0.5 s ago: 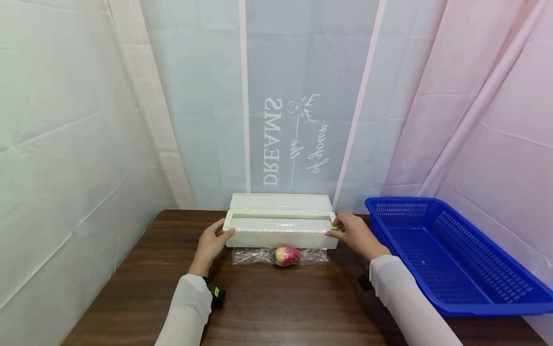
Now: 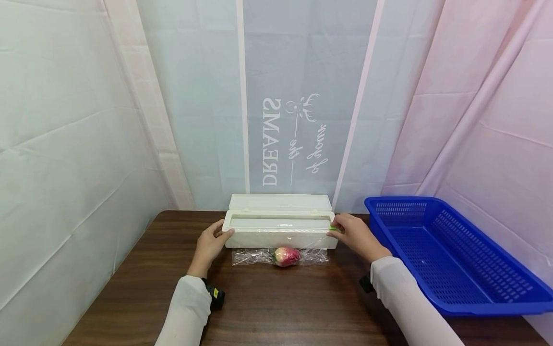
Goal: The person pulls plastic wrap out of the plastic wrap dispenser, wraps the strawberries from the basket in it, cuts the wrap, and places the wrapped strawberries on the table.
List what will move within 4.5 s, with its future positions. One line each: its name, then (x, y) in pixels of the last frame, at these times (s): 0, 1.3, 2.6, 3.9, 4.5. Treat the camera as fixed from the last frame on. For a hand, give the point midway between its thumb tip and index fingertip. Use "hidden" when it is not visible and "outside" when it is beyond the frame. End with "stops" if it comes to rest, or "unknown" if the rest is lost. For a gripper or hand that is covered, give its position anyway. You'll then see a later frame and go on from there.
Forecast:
green sliding cutter tab: (334, 229) (328, 228) (317, 228) stops
right hand: (335, 234) (332, 235) (327, 233) (317, 232) (316, 233)

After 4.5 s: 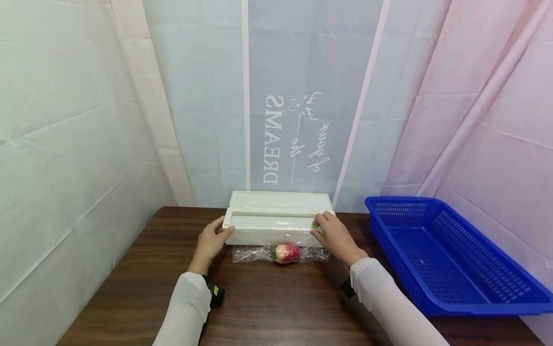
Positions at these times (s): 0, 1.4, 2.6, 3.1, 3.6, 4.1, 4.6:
green sliding cutter tab: (315, 226) (310, 225) (302, 225) stops
right hand: (317, 231) (314, 231) (310, 230) (308, 229) (308, 224) (300, 226) (301, 230)

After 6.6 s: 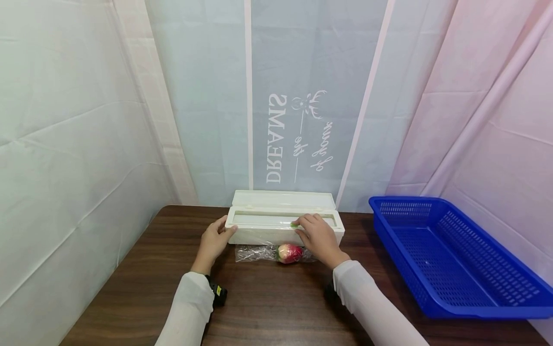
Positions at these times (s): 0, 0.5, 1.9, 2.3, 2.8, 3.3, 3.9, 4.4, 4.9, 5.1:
green sliding cutter tab: (295, 225) (290, 225) (288, 225) (289, 225) (288, 225) (287, 225) (284, 224) (280, 224) (277, 225) (275, 224)
right hand: (298, 230) (297, 230) (294, 227) (289, 229) (290, 229) (289, 230) (287, 229) (286, 228) stops

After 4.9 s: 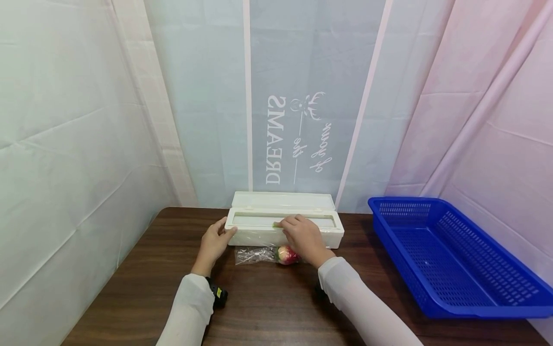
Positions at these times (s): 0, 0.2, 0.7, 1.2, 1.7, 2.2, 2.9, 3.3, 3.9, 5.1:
green sliding cutter tab: (276, 226) (275, 225) (272, 226) (271, 225) (270, 225) (271, 226) (270, 226) (268, 225) (264, 225) (261, 224)
right hand: (283, 229) (283, 228) (283, 231) (280, 230) (275, 227) (271, 230) (270, 230) (269, 230) (268, 230) (264, 228)

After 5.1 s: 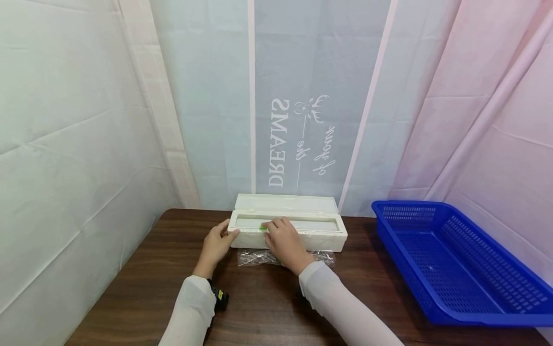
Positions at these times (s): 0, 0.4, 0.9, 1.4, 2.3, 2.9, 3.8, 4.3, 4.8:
green sliding cutter tab: (264, 227) (263, 228) (262, 227) (259, 227) (254, 228) stops
right hand: (267, 231) (264, 232) (264, 232) (263, 231) (260, 230) (260, 230) (254, 231) stops

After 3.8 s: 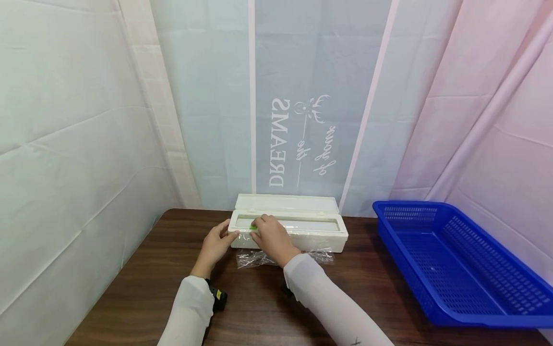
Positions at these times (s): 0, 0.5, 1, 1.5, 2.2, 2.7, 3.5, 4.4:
green sliding cutter tab: (253, 228) (253, 228) (250, 228) (247, 227) (245, 227) (245, 227) (242, 226) (238, 227)

